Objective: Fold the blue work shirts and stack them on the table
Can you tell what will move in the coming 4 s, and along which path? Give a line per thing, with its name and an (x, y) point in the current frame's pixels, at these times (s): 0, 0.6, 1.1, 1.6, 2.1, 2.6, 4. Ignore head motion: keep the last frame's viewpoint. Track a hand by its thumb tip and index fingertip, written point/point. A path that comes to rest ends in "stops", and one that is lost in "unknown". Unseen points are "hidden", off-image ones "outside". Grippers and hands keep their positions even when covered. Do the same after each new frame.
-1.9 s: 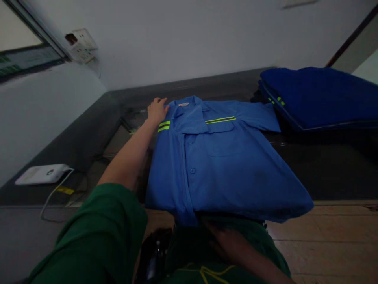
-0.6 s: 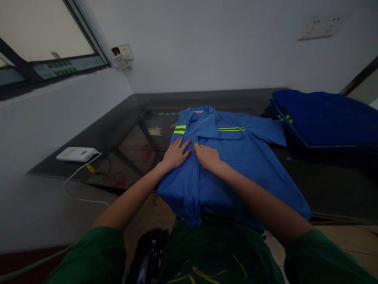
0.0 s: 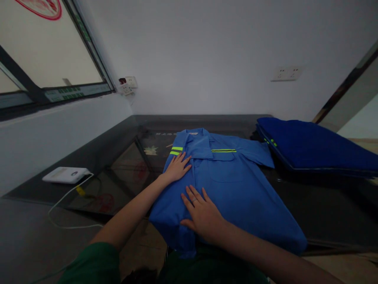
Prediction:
light blue work shirt with neon stripes: (216, 181) (211, 173) (211, 172) (210, 175) stops
left hand: (191, 165)/(191, 156) (184, 131)/(188, 131) (186, 133)/(185, 136) (187, 135)/(187, 132) (187, 134)/(186, 130) (188, 148)/(190, 143) (194, 157)/(194, 158)
right hand: (179, 224)/(181, 196) (210, 150)/(210, 144) (212, 154)/(207, 148) (215, 149)/(212, 145) (209, 158)/(206, 150) (196, 157)/(190, 156) (198, 168)/(195, 165)

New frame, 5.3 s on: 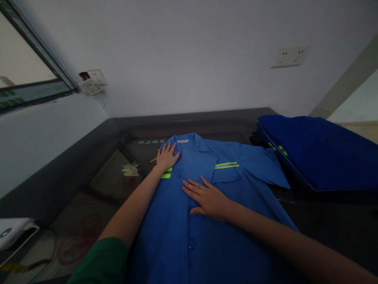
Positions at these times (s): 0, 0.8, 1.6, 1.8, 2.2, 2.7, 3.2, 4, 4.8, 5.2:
light blue work shirt with neon stripes: (207, 202) (207, 202) (207, 202) (207, 202) (207, 202) (209, 203) (209, 203) (189, 210) (187, 220) (188, 202)
left hand: (180, 152)/(175, 144) (178, 151)/(174, 144) (176, 144)/(174, 137) (185, 148)/(186, 143) (224, 164)/(227, 159) (285, 178)/(272, 162) (270, 164)/(268, 159) (174, 155)/(172, 143) unknown
right hand: (188, 214)/(181, 190) (191, 210)/(183, 189) (194, 198)/(188, 182) (229, 230)/(218, 213) outside outside outside outside outside (213, 241)/(207, 243)

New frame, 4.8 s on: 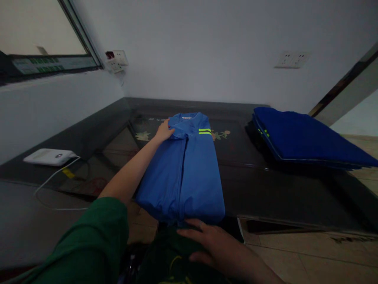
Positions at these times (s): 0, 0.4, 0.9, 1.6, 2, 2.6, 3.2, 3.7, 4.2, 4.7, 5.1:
right hand: (190, 262)/(176, 232) (200, 163)/(196, 164) (188, 139)/(187, 135) (193, 133)/(189, 135) (190, 137)/(187, 134) (189, 136)/(187, 135) (186, 138)/(186, 139) (187, 138)/(187, 138) (197, 123)/(199, 120) (199, 122)/(203, 119) (206, 118)/(211, 114)

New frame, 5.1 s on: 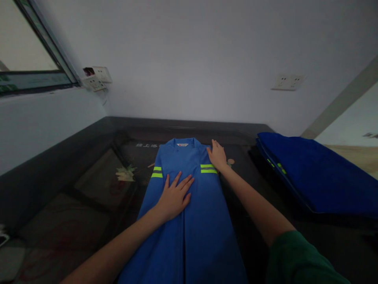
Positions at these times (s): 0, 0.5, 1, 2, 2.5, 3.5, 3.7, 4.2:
light blue work shirt with neon stripes: (182, 206) (182, 206) (182, 206) (182, 206) (182, 206) (182, 206) (185, 208) (185, 228)
left hand: (188, 194)/(195, 180) (189, 194)/(195, 179) (190, 190)/(192, 175) (180, 184)/(181, 167) (182, 201)/(179, 178) outside outside outside
right hand: (207, 148)/(212, 142) (196, 157)/(200, 149) (195, 156)/(196, 148) (180, 176)/(178, 167) (177, 178)/(175, 168) outside outside outside

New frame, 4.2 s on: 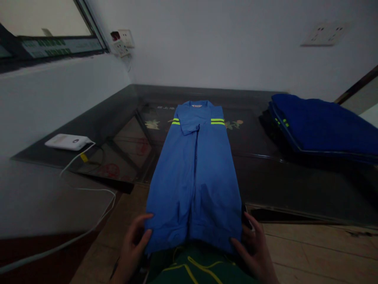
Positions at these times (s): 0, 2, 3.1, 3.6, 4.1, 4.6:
light blue work shirt with neon stripes: (196, 162) (207, 145) (201, 152) (202, 148) stops
left hand: (150, 226)/(147, 213) (180, 99)/(184, 95) (179, 117)/(177, 117) (180, 114)/(177, 109) (189, 122)/(188, 116) (200, 132)/(202, 125)
right hand: (235, 235)/(239, 215) (243, 98)/(242, 94) (220, 118)/(221, 112) (223, 116)/(224, 109) (211, 122)/(213, 116) (204, 129)/(203, 121)

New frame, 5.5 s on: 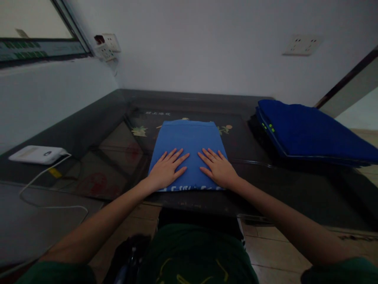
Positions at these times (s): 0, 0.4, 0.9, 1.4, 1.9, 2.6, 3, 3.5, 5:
left hand: (187, 169)/(190, 155) (150, 168)/(149, 158) (147, 186)/(147, 181) (149, 183)/(146, 186) (146, 183)/(145, 187) (194, 172)/(197, 160) (169, 177)/(171, 162) (180, 166)/(182, 154) (168, 128)/(168, 129)
right hand: (200, 169)/(197, 154) (233, 166)/(230, 159) (235, 187)/(235, 185) (232, 184)/(234, 186) (235, 183)/(237, 186) (197, 173)/(195, 158) (217, 177)/(213, 162) (182, 184)/(181, 163) (230, 166)/(226, 167)

